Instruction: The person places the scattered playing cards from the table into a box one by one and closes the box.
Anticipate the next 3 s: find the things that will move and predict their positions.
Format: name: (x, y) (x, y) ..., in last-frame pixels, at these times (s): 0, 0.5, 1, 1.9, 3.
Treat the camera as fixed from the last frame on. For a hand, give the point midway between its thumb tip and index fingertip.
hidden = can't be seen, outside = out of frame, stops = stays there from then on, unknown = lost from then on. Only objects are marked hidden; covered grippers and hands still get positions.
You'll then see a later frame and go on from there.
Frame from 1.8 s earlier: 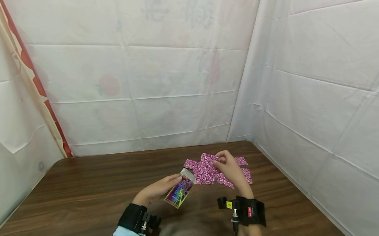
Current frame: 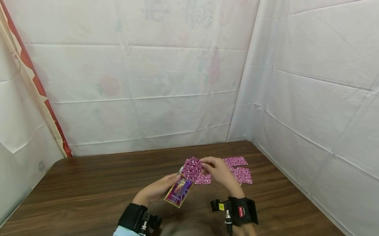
right hand: (195, 164) (192, 171) (190, 174) (220, 178) unknown

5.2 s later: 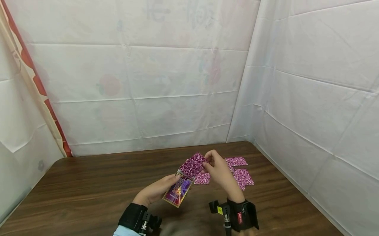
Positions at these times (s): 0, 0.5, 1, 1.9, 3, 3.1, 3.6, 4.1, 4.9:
pink patterned playing card: (192, 166) (192, 169) (188, 173) hidden hidden hidden hidden hidden hidden
pink patterned playing card: (246, 176) (246, 176) (246, 176) (246, 176) (246, 176) (246, 176) (244, 174) (242, 174) (237, 177)
right hand: (199, 163) (198, 165) (191, 167) (187, 174) (221, 181) (224, 181) (229, 184) (230, 185) (233, 189)

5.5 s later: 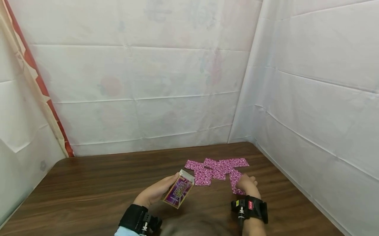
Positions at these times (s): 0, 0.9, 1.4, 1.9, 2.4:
right hand: (235, 187) (238, 183) (240, 182) (240, 171) unknown

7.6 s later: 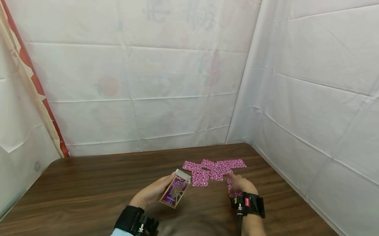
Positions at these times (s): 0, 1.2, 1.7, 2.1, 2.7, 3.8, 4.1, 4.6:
pink patterned playing card: (232, 187) (230, 191) (229, 192) (229, 192) (227, 196) (226, 192) (221, 188) hidden
right hand: (225, 187) (227, 191) (227, 191) (226, 194) (227, 192) (225, 184) (220, 179) unknown

